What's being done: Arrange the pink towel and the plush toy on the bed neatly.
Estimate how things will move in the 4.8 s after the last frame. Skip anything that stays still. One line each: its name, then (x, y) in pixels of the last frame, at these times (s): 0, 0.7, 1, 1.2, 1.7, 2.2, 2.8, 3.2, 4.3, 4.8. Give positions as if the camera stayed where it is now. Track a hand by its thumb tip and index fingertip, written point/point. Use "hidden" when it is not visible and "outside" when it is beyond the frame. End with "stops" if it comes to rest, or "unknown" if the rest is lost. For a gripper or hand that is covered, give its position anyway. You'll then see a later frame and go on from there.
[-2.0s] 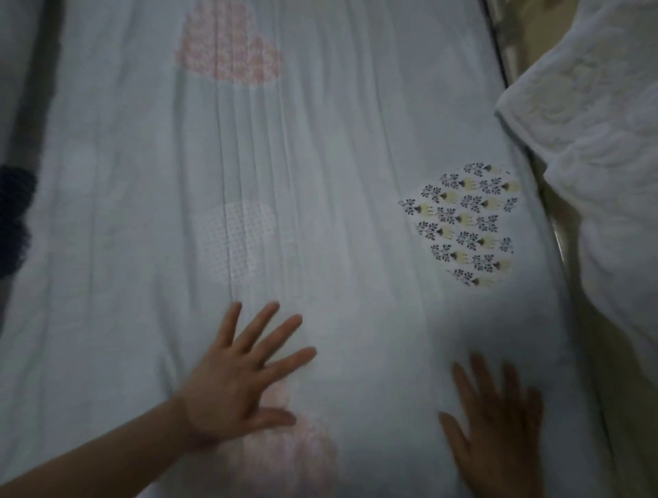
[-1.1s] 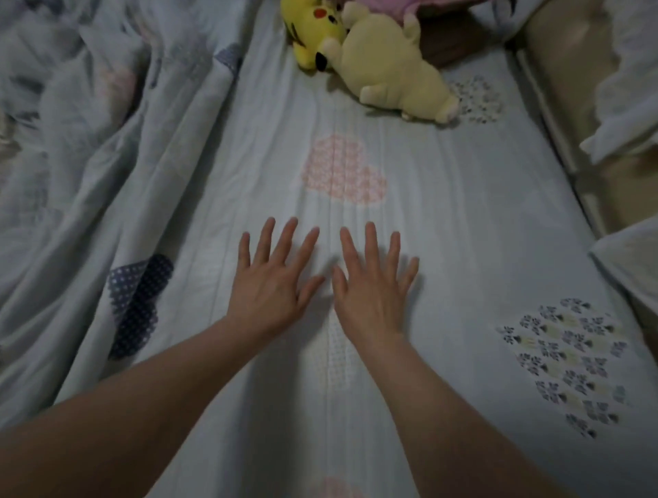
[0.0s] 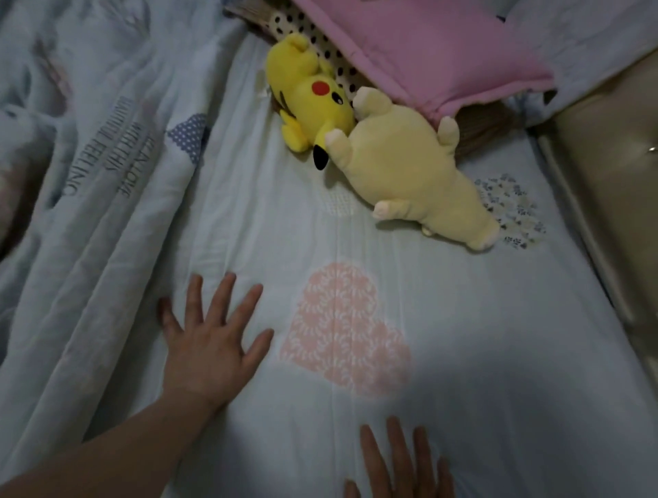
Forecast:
pale yellow plush pig: (409, 173) (409, 173) (409, 173) (414, 175) (403, 228) (356, 302) (346, 288) (497, 371) (499, 405) (499, 405)
left hand: (268, 333)/(256, 294) (253, 326)/(255, 296) (252, 322)/(255, 290) (255, 326)/(257, 295) (255, 325)/(257, 294) (232, 319)/(242, 297) (320, 293)/(324, 253) (461, 393)/(474, 329) unknown
right hand: (361, 468)/(375, 427) (263, 320)/(271, 298) (309, 266)/(323, 232) (372, 206)/(367, 147) (335, 148)/(350, 131) (234, 305)/(269, 336) (327, 294)/(378, 262) (482, 396)/(565, 356) unknown

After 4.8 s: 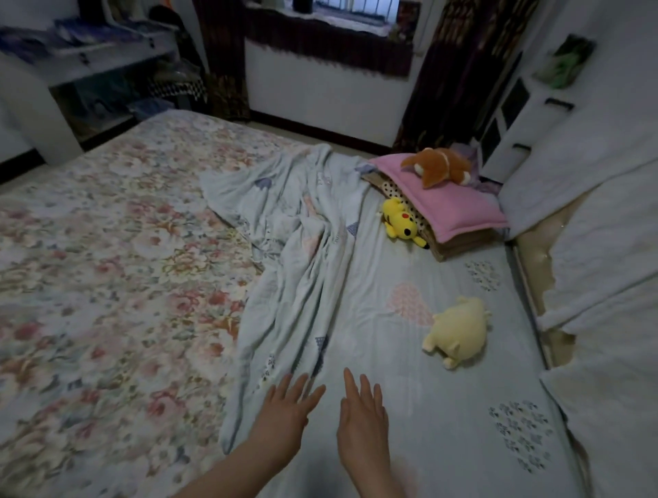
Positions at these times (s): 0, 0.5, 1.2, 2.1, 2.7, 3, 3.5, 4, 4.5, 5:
light blue heart-print blanket: (355, 303) (355, 303) (355, 303) (328, 303) (316, 302) (312, 304) (329, 296) stops
left hand: (298, 455)/(319, 401) (221, 391)/(254, 361) (151, 369)/(187, 355) (196, 338)/(223, 325) unknown
right hand: (350, 398)/(350, 365) (284, 403)/(295, 367) (194, 402)/(218, 375) (205, 354)/(208, 356) (195, 352)/(202, 351) (179, 318)/(183, 304) (128, 333)/(140, 301) (54, 346)/(82, 306) outside/(14, 286) outside

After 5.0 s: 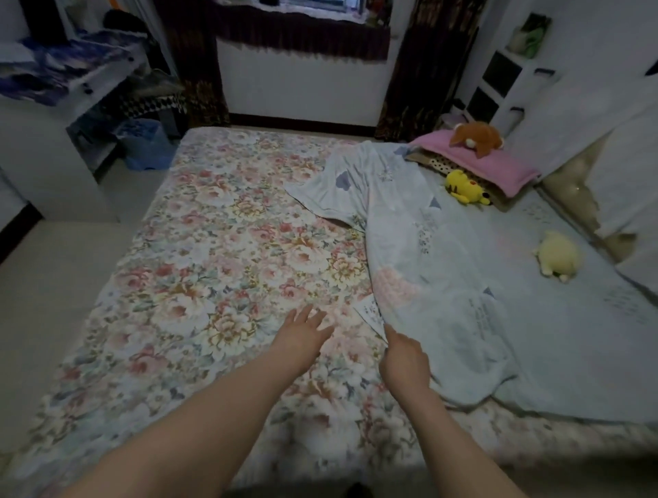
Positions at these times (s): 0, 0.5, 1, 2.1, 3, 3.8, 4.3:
left hand: (309, 345)/(329, 320) (287, 345)/(307, 318) (240, 368)/(264, 334) (151, 302)/(181, 279) outside outside outside
right hand: (392, 353)/(388, 320) (371, 376)/(369, 338) (346, 406)/(350, 363) (249, 350)/(269, 310) outside outside outside

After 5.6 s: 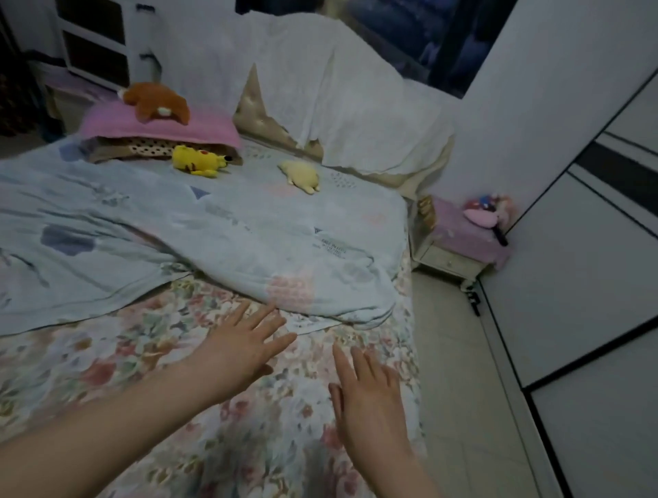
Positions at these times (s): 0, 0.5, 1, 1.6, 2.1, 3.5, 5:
light blue heart-print blanket: (221, 226) (221, 226) (287, 285) (301, 290) (298, 309) (279, 289) (282, 434)
left hand: (252, 384)/(279, 338) (275, 337)/(296, 321) (288, 332)/(292, 324) (296, 404)/(293, 403) (280, 487)/(279, 484) (243, 449)/(259, 441) outside
right hand: (334, 392)/(336, 369) (309, 367)/(310, 338) (296, 332)/(295, 324) (303, 409)/(300, 405) (300, 474)/(302, 486) (350, 452)/(346, 482) outside

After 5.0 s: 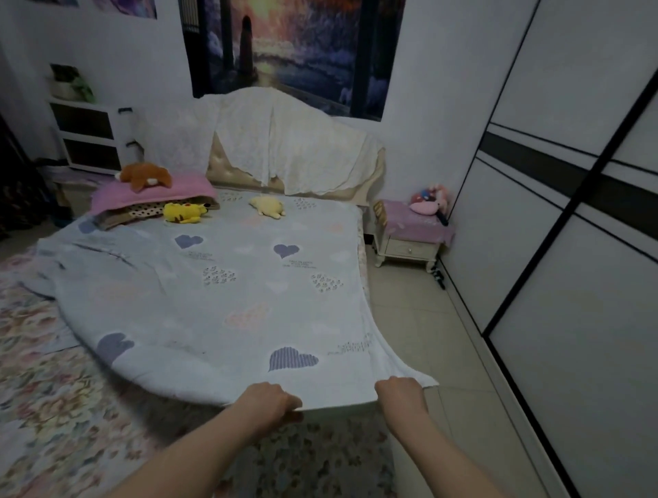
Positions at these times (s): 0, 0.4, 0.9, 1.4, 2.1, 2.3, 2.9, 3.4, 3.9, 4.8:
light blue heart-print blanket: (226, 287) (229, 298) (269, 315) (282, 318) (276, 335) (271, 350) (258, 356) (251, 313) stops
left hand: (300, 409)/(284, 410) (301, 433)/(296, 429) (338, 466)/(348, 457) outside/(354, 492) outside outside outside outside outside (19, 437)/(55, 406)
right hand: (399, 395)/(390, 405) (418, 424)/(405, 425) (452, 453)/(435, 446) (449, 493)/(434, 491) outside outside outside outside outside (122, 418)/(113, 413)

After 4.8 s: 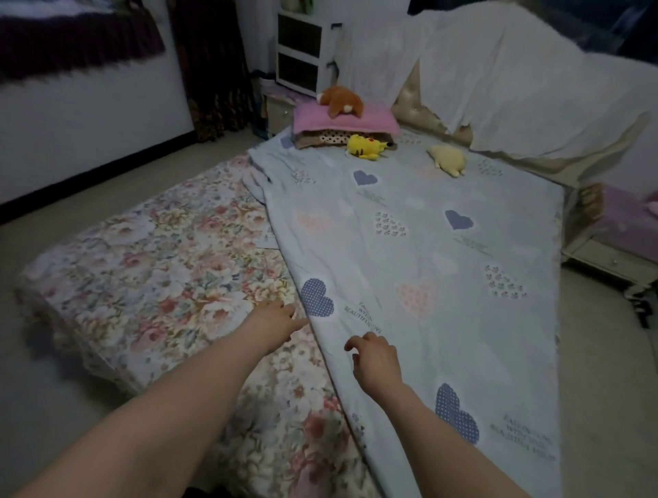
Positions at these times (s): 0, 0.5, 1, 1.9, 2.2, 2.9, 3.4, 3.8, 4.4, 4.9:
light blue heart-print blanket: (411, 262) (411, 262) (411, 262) (411, 262) (411, 262) (328, 214) (318, 215) (311, 220) (306, 217) (246, 193)
left hand: (287, 328)/(307, 313) (229, 257)/(249, 252) (203, 238)/(221, 231) (199, 246)/(219, 238) (249, 237)/(261, 229) (240, 243)/(242, 248) (188, 263)/(206, 253) (215, 271)/(229, 249) (159, 270)/(164, 270) (114, 224)/(131, 224)
right hand: (357, 348)/(346, 339) (276, 268)/(274, 262) (240, 247)/(240, 243) (235, 256)/(236, 244) (257, 242)/(259, 241) (260, 254)/(267, 248) (241, 265)/(246, 261) (256, 262)/(261, 263) (214, 282)/(217, 285) (147, 254)/(155, 258)

